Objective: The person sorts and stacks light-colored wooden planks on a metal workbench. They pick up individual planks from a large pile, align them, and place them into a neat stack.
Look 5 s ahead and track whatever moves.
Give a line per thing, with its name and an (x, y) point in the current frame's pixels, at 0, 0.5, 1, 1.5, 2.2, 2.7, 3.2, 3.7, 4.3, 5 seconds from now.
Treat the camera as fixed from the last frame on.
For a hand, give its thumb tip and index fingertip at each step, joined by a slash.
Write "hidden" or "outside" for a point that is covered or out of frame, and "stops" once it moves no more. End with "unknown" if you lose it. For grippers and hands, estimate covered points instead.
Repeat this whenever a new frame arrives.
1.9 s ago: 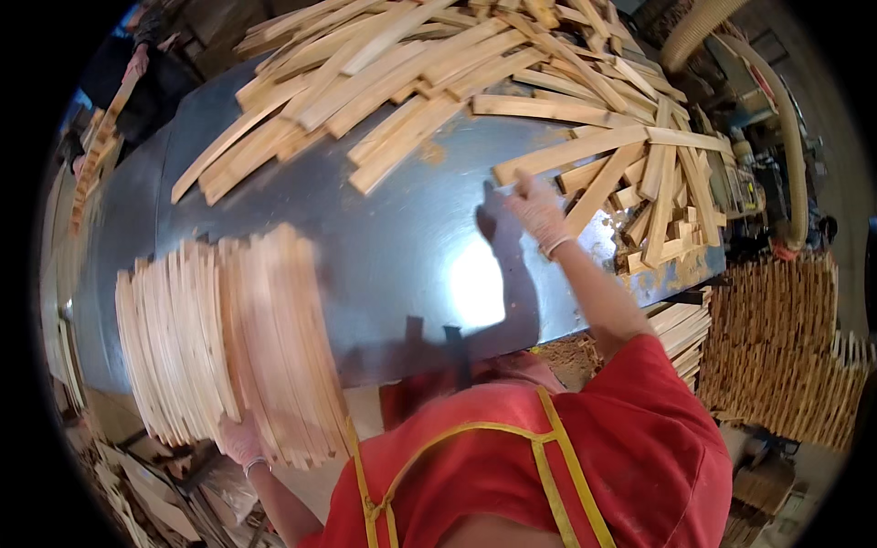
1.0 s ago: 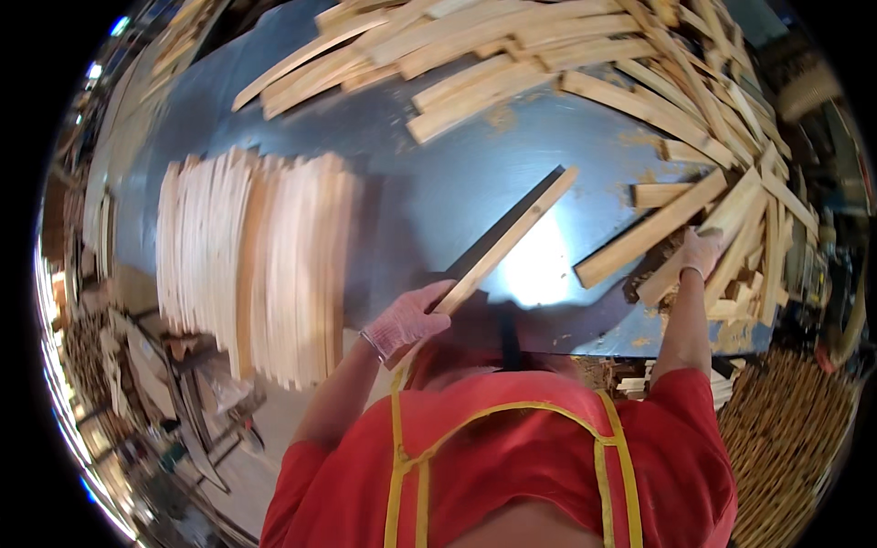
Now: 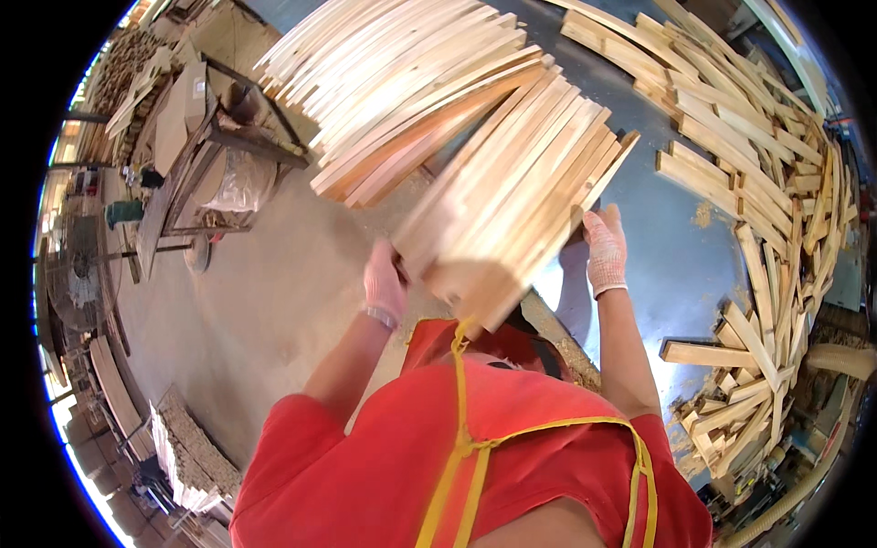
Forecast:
wooden plank with dark edge: (600, 184) (616, 208) (609, 222) (714, 371) (587, 497) hidden hidden hidden hidden hidden
bundle of aligned wooden planks: (507, 199) (538, 205) (535, 206) (523, 202) (515, 163) (501, 194) (546, 209) (628, 77) (534, 198) (509, 176)
left hand: (389, 243)/(396, 251) (474, 156)/(463, 108) (401, 106)/(381, 75) (496, 164)/(488, 162) (530, 165)/(509, 147) (487, 164)/(466, 152) (519, 183)/(492, 150) (587, 62)/(537, 2) (438, 182)/(463, 158) (370, 201)/(357, 176)
right hand: (588, 211)/(607, 205) (606, 211)/(606, 202) (584, 281)/(594, 266) (676, 377)/(691, 373) (590, 491)/(581, 494) (648, 408)/(659, 394) (586, 194)/(611, 203) (697, 99)/(717, 97) (569, 261)/(599, 225) (544, 196)/(561, 180)

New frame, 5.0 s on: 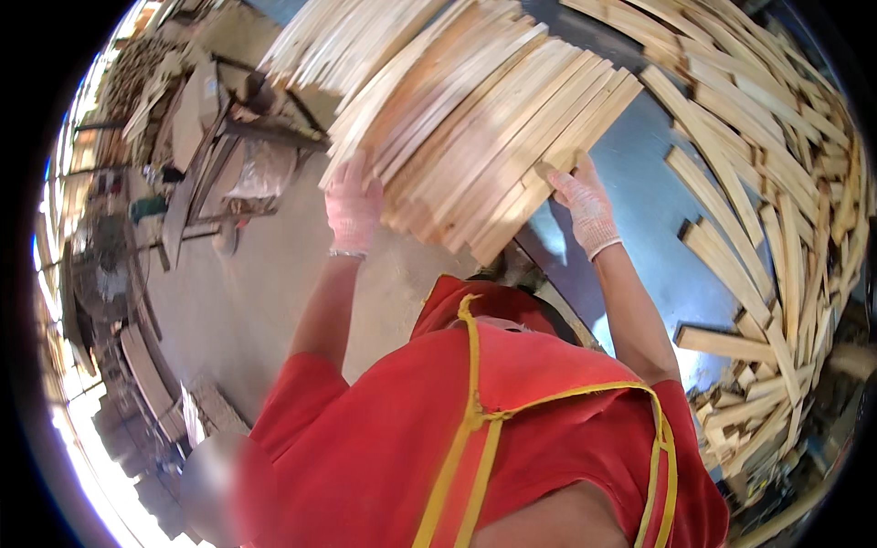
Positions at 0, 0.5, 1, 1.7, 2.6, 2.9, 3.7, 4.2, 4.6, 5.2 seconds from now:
bundle of aligned wooden planks: (514, 151) (506, 134) (503, 123) (485, 116) (397, 39) (401, 38) (406, 26) stops
curved wooden plank: hidden hidden hidden hidden hidden hidden (763, 236) (763, 236) (732, 206) (707, 171)
light wooden plank: hidden hidden hidden hidden hidden hidden (742, 262) (751, 279) (737, 283) (711, 273)
left hand: (377, 180)/(364, 156) (372, 191)/(378, 197) (432, 158)/(428, 111) (385, 123)/(357, 86) (335, 55)/(329, 34) (332, 53)/(328, 28) (515, 151)/(530, 110) (386, 96)/(395, 67) (537, 148)/(559, 107) (602, 200)/(609, 178)
right hand: (550, 171)/(571, 155) (566, 207)/(581, 186) (528, 180)/(542, 163) (499, 169)/(534, 159) (406, 57)/(445, 59) (454, 72)/(484, 72) (596, 146)/(610, 123) (677, 247)/(701, 244) (646, 237)/(673, 246) (725, 278)/(724, 277)

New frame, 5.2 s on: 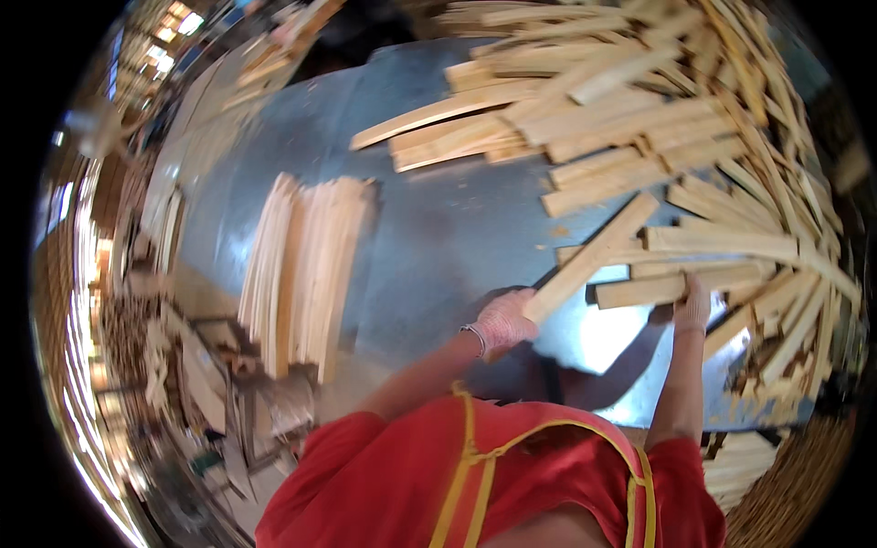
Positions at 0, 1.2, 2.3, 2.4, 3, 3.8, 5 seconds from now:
long curved wooden plank: (719, 242) (719, 242) (477, 272) (437, 262) hidden hidden hidden
light wooden plank: hidden (621, 252) (492, 299) (451, 287) hidden hidden hidden
light wooden plank: hidden hidden (628, 269) (628, 269) (628, 269) (489, 280) hidden
light wooden plank: hidden hidden (709, 289) (709, 289) (708, 284) (493, 293) hidden
light wooden plank: hidden (720, 237) (720, 237) (720, 237) (720, 237) (720, 237) (625, 292)
left hand: (536, 326)/(533, 298) (351, 314)/(335, 287) (426, 372)/(431, 344) (413, 370)/(412, 340) (520, 313)/(522, 273) (448, 358)/(441, 329) (601, 335)/(602, 317)
right hand: (691, 272)/(692, 268) (650, 216)/(668, 196) (595, 321)/(616, 295) (610, 316)/(631, 294) (713, 263)/(729, 292) (455, 323)/(458, 308) (664, 272)/(683, 242)

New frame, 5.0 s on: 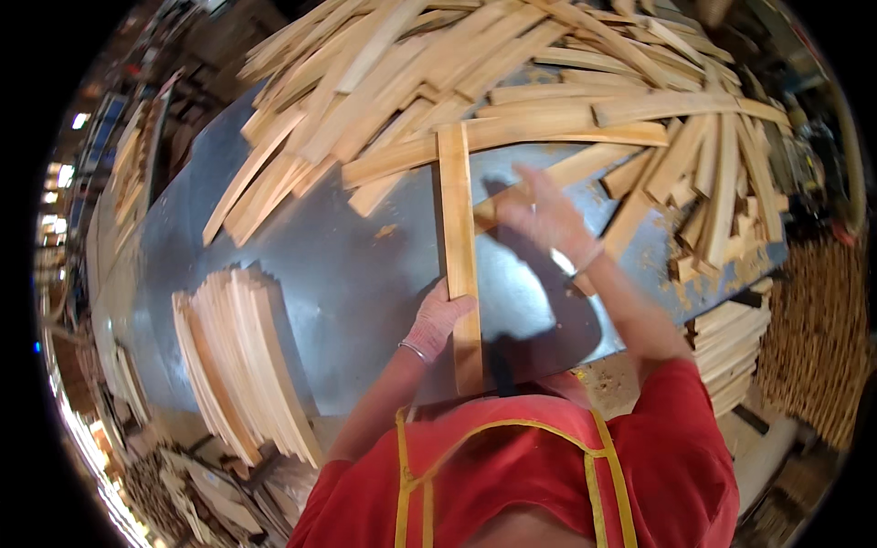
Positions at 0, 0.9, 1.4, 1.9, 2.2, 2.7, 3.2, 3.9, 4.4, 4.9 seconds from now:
long curved wooden plank: (500, 134) (291, 310) hidden hidden hidden hidden hidden hidden hidden hidden
light wooden plank: hidden (570, 169) (562, 120) (502, 207) (445, 274) (289, 363) hidden hidden hidden hidden
light wooden plank: (623, 223) (623, 223) (623, 223) (627, 224) (581, 232) (318, 337) hidden hidden hidden hidden
light wooden plank: (555, 178) (534, 183) (534, 183) (534, 183) (534, 183) (534, 183) (539, 182) (488, 222) (366, 298) (294, 351)
curved yellowish wooden plank: hidden hidden (613, 78) (613, 78) (613, 78) (613, 78) (613, 78) (589, 79) (491, 214) (306, 414)
left hand: (474, 301)/(474, 280) (341, 342)/(327, 321) (301, 370)/(273, 349) (485, 307)/(459, 255) (444, 319)/(436, 278) (345, 381)/(321, 364) (339, 381)/(309, 357) (444, 328)/(420, 285) (368, 390)/(353, 368) (312, 405)/(308, 394)
right hand: (505, 208)/(522, 163) (370, 388)/(373, 346) (594, 193)/(623, 173) (610, 228)/(643, 222) (567, 235)/(574, 224) (346, 384)/(349, 353) (470, 235)/(459, 210) (645, 136)/(661, 133) (527, 275)/(539, 257) (367, 393)/(346, 381)

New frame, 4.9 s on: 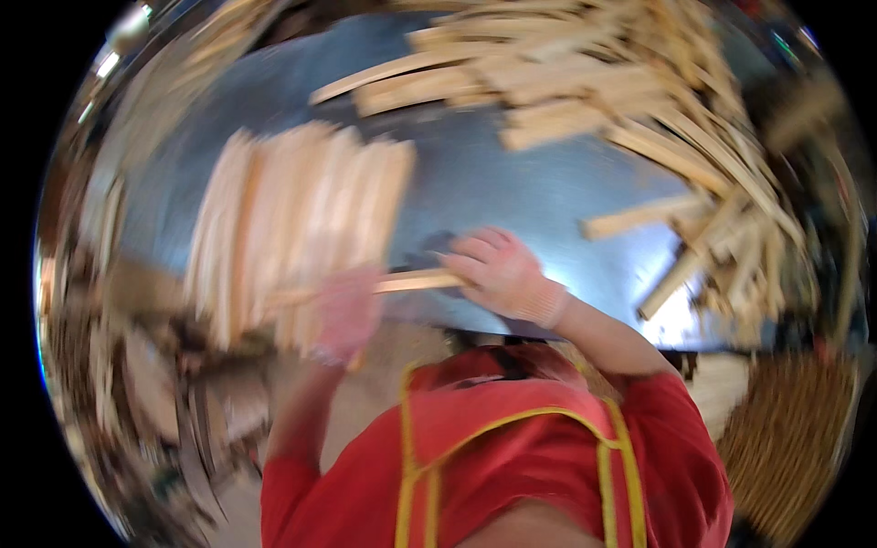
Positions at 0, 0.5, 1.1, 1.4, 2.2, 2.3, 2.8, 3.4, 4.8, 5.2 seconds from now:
light wooden plank: (644, 215) (644, 215) (640, 217) (648, 232) hidden hidden hidden hidden hidden hidden
curved yellowish wooden plank: (384, 285) (288, 266) hidden hidden (283, 275) (283, 275) (283, 275) (283, 275) hidden hidden
light wooden plank: (689, 258) (682, 277) (694, 233) (688, 241) hidden hidden hidden hidden hidden hidden
light wooden plank: hidden (717, 213) (651, 257) (657, 248) hidden hidden hidden hidden hidden hidden
pair of wooden planks: hidden hidden (734, 193) (734, 193) (474, 249) (449, 244) (395, 245) (403, 257) hidden hidden
pale wooden plank: hidden hidden hidden hidden (616, 179) (616, 179) (622, 172) (465, 190) hidden hidden
light wooden plank: hidden hidden hidden hidden (659, 166) (659, 166) (659, 166) (533, 208) hidden hidden
light wooden plank: hidden hidden hidden hidden hidden hidden hidden hidden (746, 210) (729, 228)
left hand: (368, 292)/(370, 278) (333, 271)/(318, 235) (597, 240)/(603, 209) (614, 271)/(609, 259) (428, 375)/(425, 349) (406, 383)/(397, 357) (389, 298)/(369, 269) (463, 281)/(448, 262) (477, 309)/(476, 264) (598, 286)/(608, 247)
right hand: (474, 283)/(462, 260) (682, 262)/(701, 264) (659, 234)/(664, 228) (661, 238)/(640, 225) (472, 252)/(476, 275) (443, 252)/(458, 273) (565, 179)/(565, 163) (521, 213)/(530, 212) (675, 191)/(693, 185) (686, 257)/(709, 244)

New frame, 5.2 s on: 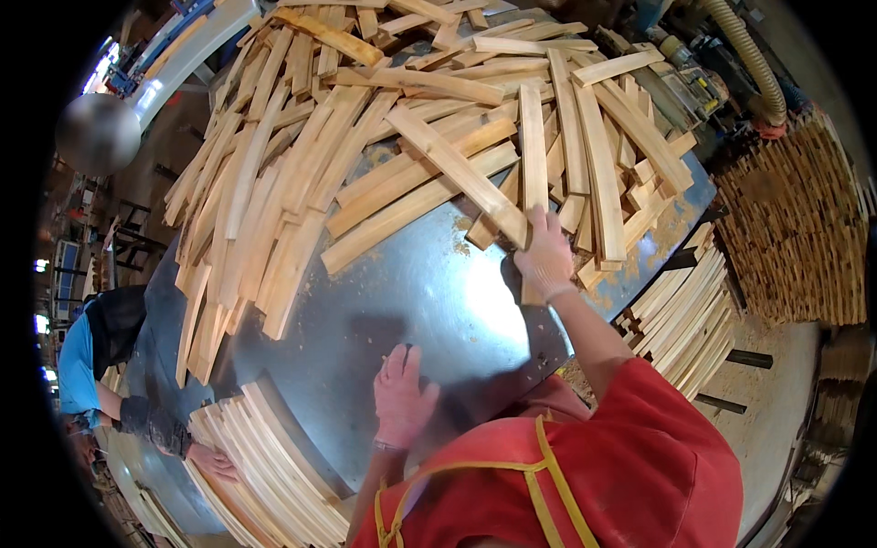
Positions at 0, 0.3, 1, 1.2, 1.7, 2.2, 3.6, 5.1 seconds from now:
light wooden plank: (459, 175) (403, 289) (296, 434) (305, 472) hidden hidden hidden hidden
light wooden plank: (534, 185) (478, 254) (292, 443) (305, 483) hidden hidden hidden hidden
pair of wooden planks: (418, 167) (418, 167) (418, 167) (418, 167) (415, 175) (396, 296) hidden hidden
light wooden plank: (418, 205) (418, 205) (418, 205) (418, 205) (418, 205) (432, 291) hidden hidden
light wooden plank: hidden hidden hidden hidden (596, 167) (596, 167) (600, 160) (349, 450)
left hand: (433, 389)/(412, 350) (446, 385)/(436, 355) (388, 483)/(352, 473) (385, 472)/(344, 464) (389, 407)/(356, 380) (400, 388)/(379, 371) (393, 400)/(370, 372) (349, 537)/(346, 542)
right hand: (518, 254)/(536, 210) (432, 395)/(434, 361) (341, 461)/(340, 434) (327, 466)/(332, 453) (410, 185)/(402, 176) (436, 254)/(440, 223) (591, 203)/(612, 173) (372, 441)/(365, 427)

